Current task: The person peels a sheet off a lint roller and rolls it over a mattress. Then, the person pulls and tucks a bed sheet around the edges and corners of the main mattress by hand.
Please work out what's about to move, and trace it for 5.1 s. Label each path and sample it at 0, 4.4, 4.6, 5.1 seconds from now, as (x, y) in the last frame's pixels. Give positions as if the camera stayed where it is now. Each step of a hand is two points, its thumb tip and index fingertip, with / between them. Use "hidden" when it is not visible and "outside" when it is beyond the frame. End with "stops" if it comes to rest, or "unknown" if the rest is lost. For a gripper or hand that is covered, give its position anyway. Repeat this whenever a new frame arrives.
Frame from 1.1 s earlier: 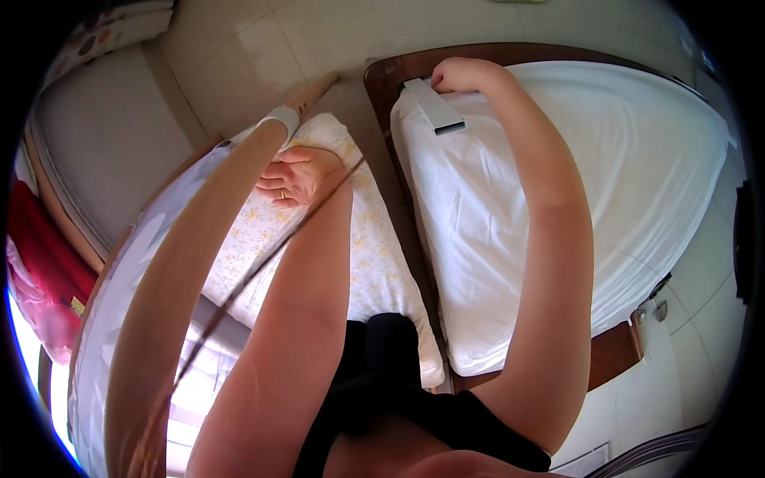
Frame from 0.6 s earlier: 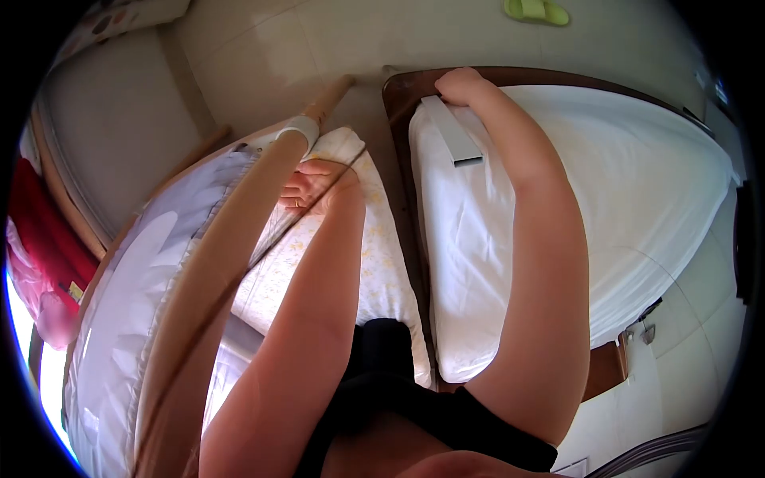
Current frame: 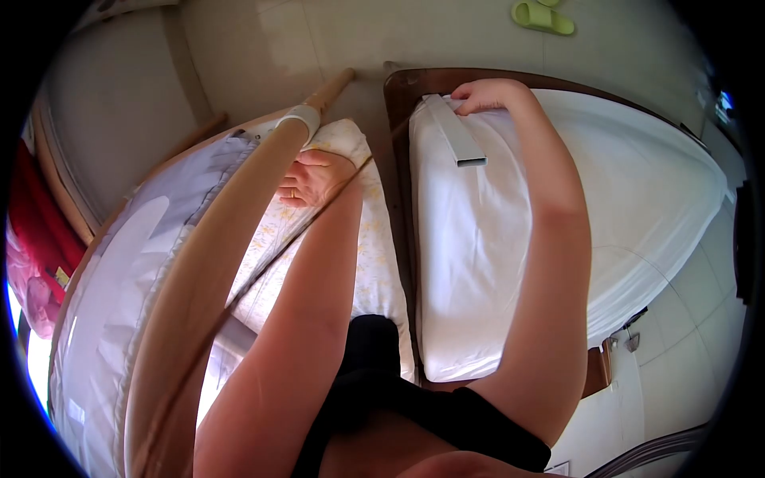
white fitted bed sheet: (598, 215) (558, 226) (562, 219) (566, 213)
right hand: (459, 108)/(461, 102) (496, 102)/(500, 88) (486, 106)/(494, 98) (478, 97)/(484, 92)

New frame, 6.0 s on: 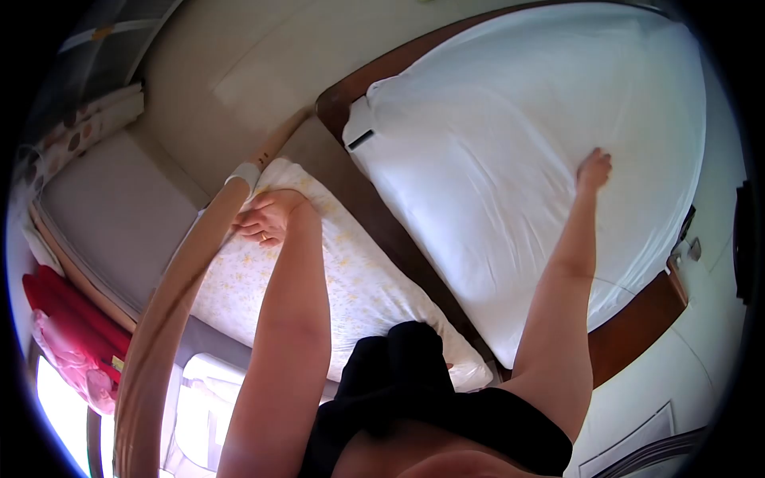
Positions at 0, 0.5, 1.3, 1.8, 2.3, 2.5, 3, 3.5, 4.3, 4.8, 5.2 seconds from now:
left hand: (251, 210)/(237, 226) (248, 204)/(238, 219) (630, 88)/(631, 62) (611, 41)/(602, 33) (609, 40)/(599, 29) (611, 40)/(601, 28) (608, 36)/(596, 23) (611, 34)/(597, 22) (670, 41)/(661, 26) unknown
right hand: (602, 146)/(613, 154) (597, 147)/(610, 156) (581, 143)/(588, 150) (569, 143)/(572, 147) (564, 145)/(574, 150) (622, 160)/(625, 158) (686, 122)/(685, 134) (679, 121)/(680, 134) (676, 121)/(681, 136) (677, 122)/(681, 136) (683, 122)/(684, 134)

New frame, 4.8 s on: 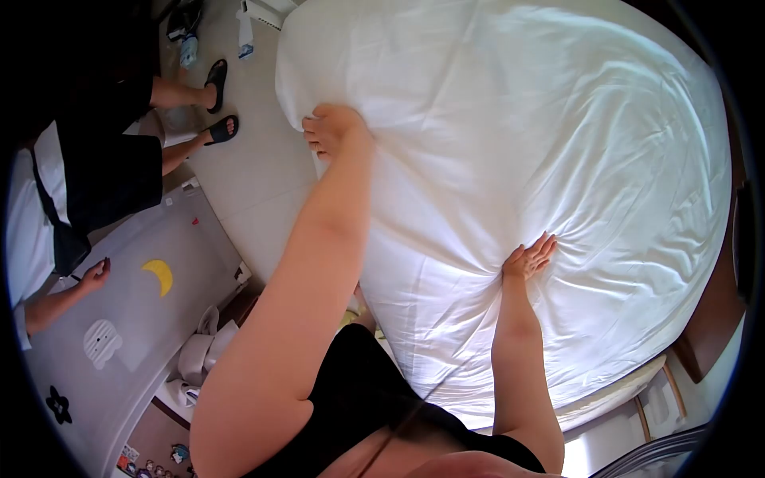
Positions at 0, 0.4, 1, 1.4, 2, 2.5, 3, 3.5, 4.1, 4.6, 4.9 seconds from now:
white fitted bed sheet: (514, 191) (514, 191) (514, 191) (514, 191) (514, 191) (514, 191) (526, 117) (492, 116) (405, 63) (394, 30) (390, 18)
left hand: (317, 115)/(311, 123) (330, 107)/(323, 115) (338, 114)/(330, 122) (347, 113)/(338, 119) (239, 30)/(235, 35) (412, 16)/(392, 3) (403, 16)/(388, 14) (395, 14)/(385, 6) (388, 3)/(385, 12) outside outside
right hand: (522, 242)/(548, 233) (522, 241)/(546, 231) (443, 88)/(484, 90) (400, 45)/(438, 40) (403, 51)/(439, 45) (406, 47)/(440, 44) (403, 42)/(433, 44) (299, 58)/(307, 58) (291, 57)/(307, 62) (284, 54)/(297, 58) (284, 62)/(297, 65)

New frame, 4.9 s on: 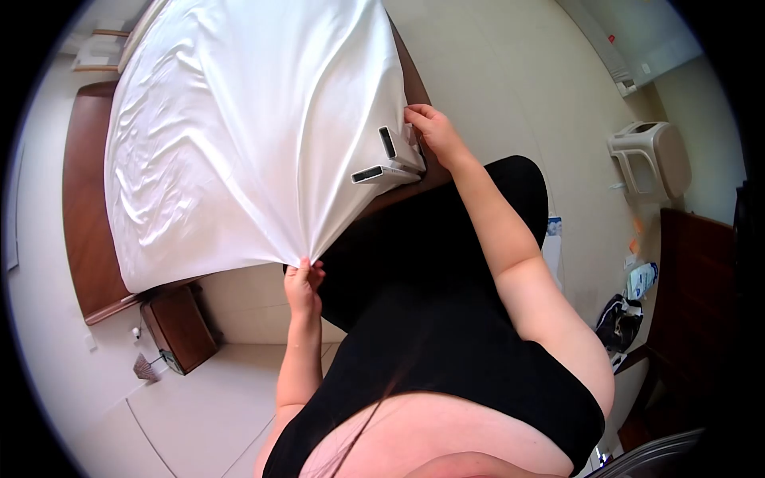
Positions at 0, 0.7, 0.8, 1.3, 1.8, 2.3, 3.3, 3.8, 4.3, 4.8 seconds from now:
white fitted bed sheet: (251, 131) (227, 113) (216, 117) (226, 110) (252, 112) (256, 109) (251, 101) (238, 83) (242, 92) (233, 96)
left hand: (303, 256)/(308, 257) (324, 175)/(319, 174) (315, 187)/(311, 190) (321, 208)/(317, 210) (383, 212)/(383, 209) (381, 182)/(385, 181) (398, 180)/(402, 189) (394, 179)/(392, 183) (400, 187)/(397, 189) (400, 190)/(398, 191)
right hand: (407, 109)/(401, 113) (381, 120)/(383, 115) (385, 121)/(384, 121) (415, 112)/(410, 111) (412, 134)/(409, 138) (411, 135)/(407, 138) (412, 123)/(413, 124) (411, 118)/(400, 97) (410, 122)/(406, 117) (414, 129)/(411, 122)

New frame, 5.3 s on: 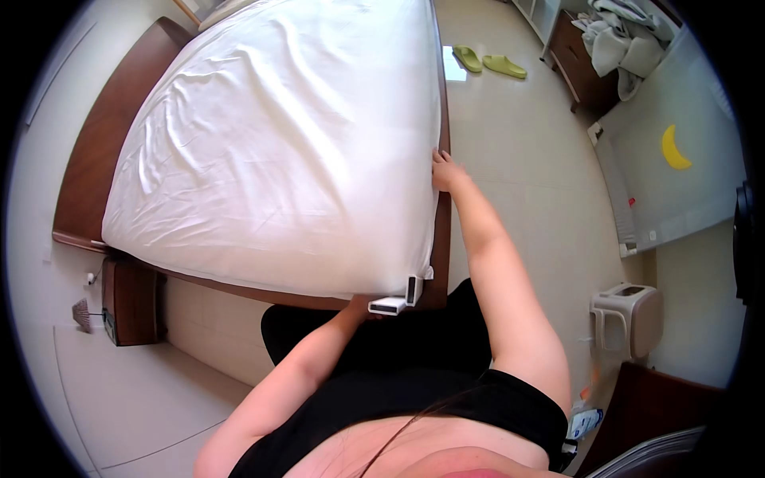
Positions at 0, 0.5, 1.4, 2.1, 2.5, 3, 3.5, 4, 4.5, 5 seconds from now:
white fitted bed sheet: (281, 143) (284, 152) (277, 165) (282, 184) (273, 185) (277, 170) (287, 129) stops
left hand: (389, 288)/(387, 300) (391, 285)/(388, 296) (391, 295)/(387, 303) (392, 298)/(384, 310) (396, 322)/(393, 301) (405, 309)/(402, 293) (300, 299)/(302, 289) (271, 235)/(263, 212) outside/(202, 471) unknown
right hand: (432, 174)/(430, 156) (423, 188)/(415, 169) (425, 253)/(418, 235) (437, 280)/(427, 269) (434, 283)/(427, 273) (425, 274)/(426, 259) (449, 260)/(439, 238) unknown

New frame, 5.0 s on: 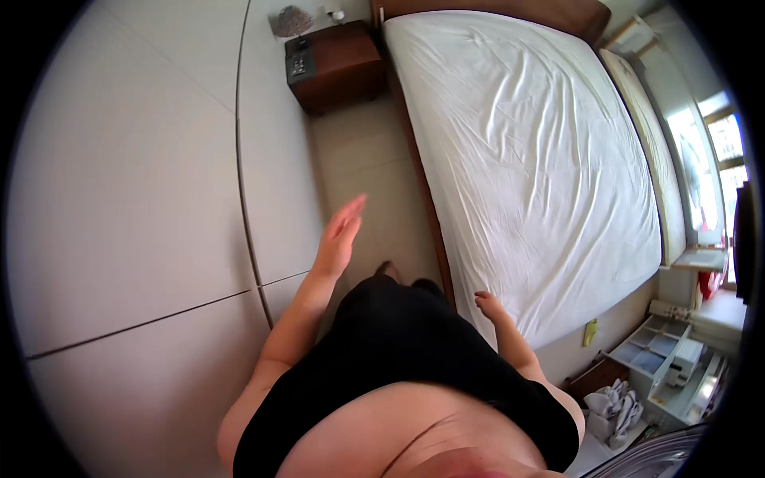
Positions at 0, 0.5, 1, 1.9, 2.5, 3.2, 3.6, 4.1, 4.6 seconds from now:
white fitted bed sheet: (532, 161) (532, 161) (532, 161) (532, 161) (444, 18) (451, 30) (453, 35) (453, 42) (455, 44)
left hand: (356, 227)/(360, 208) (194, 49)/outside outside (385, 29)/(383, 33) (382, 31)/(383, 34) (382, 30)/(382, 35) (385, 32)/(385, 35) (388, 30)/(390, 34) (391, 32)/(392, 35)
right hand: (476, 301)/(475, 295) (483, 249)/(484, 250) (441, 100)/(443, 103) (408, 19)/(410, 16) (397, 5)/(396, 6) (393, 15)/(393, 16) (393, 16)/(394, 16) (388, 20)/(388, 24) (388, 15)/(386, 17)

